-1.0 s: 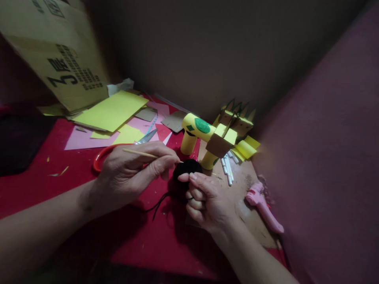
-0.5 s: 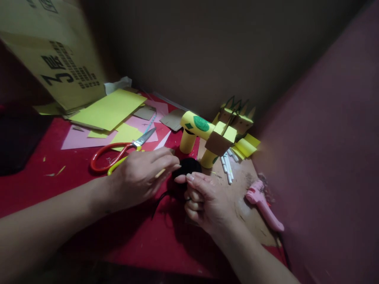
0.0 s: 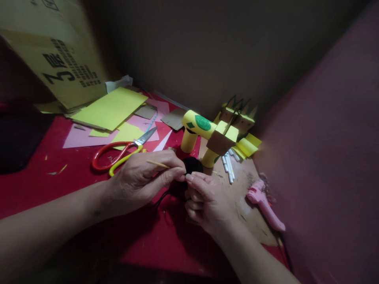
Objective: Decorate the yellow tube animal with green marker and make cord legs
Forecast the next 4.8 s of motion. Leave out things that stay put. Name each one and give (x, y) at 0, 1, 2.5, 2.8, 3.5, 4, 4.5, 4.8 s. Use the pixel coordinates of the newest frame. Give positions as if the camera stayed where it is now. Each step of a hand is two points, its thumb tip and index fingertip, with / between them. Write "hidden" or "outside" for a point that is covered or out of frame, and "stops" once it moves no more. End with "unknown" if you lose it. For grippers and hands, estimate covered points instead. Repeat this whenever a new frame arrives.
thin wooden stick: (163, 166) (162, 170) (158, 154) (155, 157) (158, 164) (165, 188) (152, 149) (157, 167)
black cord: (172, 190) (171, 191) (171, 193) (171, 192) (171, 192) (176, 198) (170, 193) (170, 192)
left hand: (180, 170)/(185, 179) (180, 174)/(186, 183) (170, 155)/(175, 160) (174, 161)/(178, 176) (175, 171)/(181, 183) (178, 182)/(185, 185) (167, 150)/(170, 157) (175, 172)/(182, 186)
right hand: (184, 175)/(187, 186) (183, 177)/(194, 189) (184, 177)/(179, 184) (183, 176)/(182, 183) (183, 178)/(195, 190) (182, 178)/(195, 190) (182, 179)/(178, 185) (182, 178)/(189, 187)

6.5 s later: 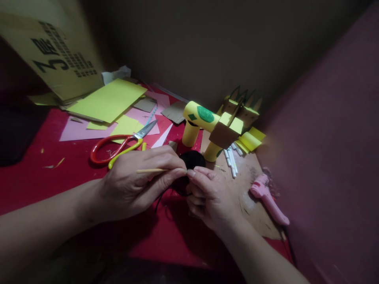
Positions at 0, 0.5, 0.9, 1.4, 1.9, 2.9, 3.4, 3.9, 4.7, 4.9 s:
thin wooden stick: (159, 170) (158, 171) (168, 205) (167, 174) (150, 162) (170, 198) (146, 138) (158, 166) (157, 167) (160, 168)
left hand: (178, 172)/(189, 177) (179, 172)/(190, 177) (180, 189)/(189, 190) (179, 170)/(183, 173) (177, 163)/(188, 171) (178, 184)/(190, 187) (166, 142)/(169, 144) (176, 168)/(184, 175) (176, 169)/(185, 178) (178, 172)/(186, 178)
right hand: (185, 170)/(200, 183) (186, 169)/(200, 181) (184, 169)/(199, 184) (185, 171)/(195, 182) (183, 171)/(184, 180) (180, 175)/(193, 187) (178, 180)/(194, 193) (181, 175)/(196, 189) stops

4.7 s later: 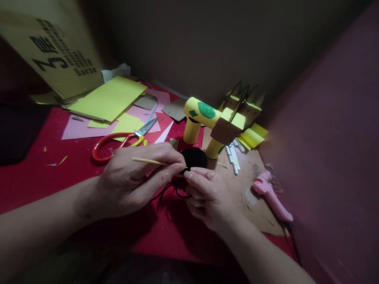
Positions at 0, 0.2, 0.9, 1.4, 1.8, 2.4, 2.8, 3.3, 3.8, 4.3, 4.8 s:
thin wooden stick: (158, 163) (161, 164) (152, 153) (162, 165) (149, 146) (159, 157) (156, 154) (153, 150) (156, 150) (160, 155) (160, 164)
left hand: (177, 165)/(186, 174) (179, 168)/(188, 174) (174, 156)/(181, 166) (179, 166)/(188, 170) (173, 150)/(180, 159) (177, 162)/(185, 169) (175, 158)/(183, 166) (176, 152)/(183, 165) (174, 153)/(179, 170) (176, 158)/(183, 168) (179, 167)/(185, 169)

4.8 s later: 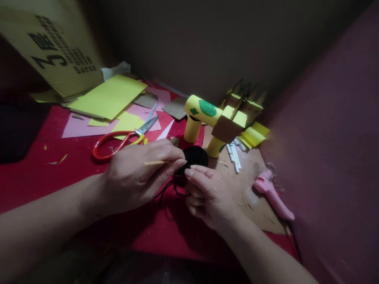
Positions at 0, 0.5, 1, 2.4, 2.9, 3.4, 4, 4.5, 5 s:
thin wooden stick: (161, 163) (168, 149) (154, 140) (162, 154) (162, 156) (172, 206) (143, 133) (162, 159) (162, 157)
black cord: (176, 181) (176, 181) (177, 182) (177, 182) (177, 182) (177, 182) (177, 182) (178, 181) (184, 176)
left hand: (180, 165)/(186, 167) (174, 145)/(178, 149) (176, 145)/(179, 158) (179, 161)/(184, 170) (179, 162)/(184, 170) (179, 188)/(191, 188) (166, 139)/(168, 143) (180, 163)/(184, 171) unknown

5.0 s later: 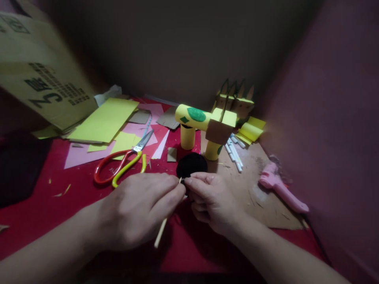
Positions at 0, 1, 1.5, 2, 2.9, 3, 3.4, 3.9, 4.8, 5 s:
thin wooden stick: (158, 173) (159, 170) (159, 165) (158, 164) (156, 169) hidden hidden hidden hidden hidden
black cord: (185, 186) (182, 186) (182, 186) (180, 187) (182, 193) (183, 192) (192, 175) (183, 174) (180, 183) (180, 186)
right hand: (182, 179)/(198, 192) (186, 175)/(202, 188) (191, 169)/(203, 190) (184, 189)/(186, 186) (192, 173)/(184, 174) (192, 174)/(186, 176) (187, 197)/(184, 202) (188, 184)/(187, 186) (186, 180)/(187, 184) (184, 183)/(191, 186)

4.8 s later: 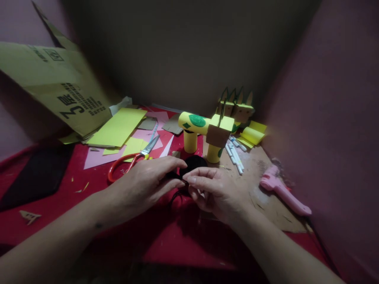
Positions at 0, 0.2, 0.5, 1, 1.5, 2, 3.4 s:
black cord: (180, 181) (180, 183) (180, 191) (182, 197) (187, 168) (195, 165) (174, 162)
left hand: (182, 178)/(188, 170) (181, 180)/(191, 160) (181, 181)/(193, 179) (170, 175)/(173, 183) (163, 140)/(163, 143) (164, 139)/(164, 142) (169, 150)/(173, 156)
right hand: (185, 177)/(187, 182) (183, 180)/(190, 184) (184, 181)/(193, 185) (183, 191)/(191, 191) (200, 184)/(203, 184) (213, 185)/(208, 188) (167, 152)/(177, 160)

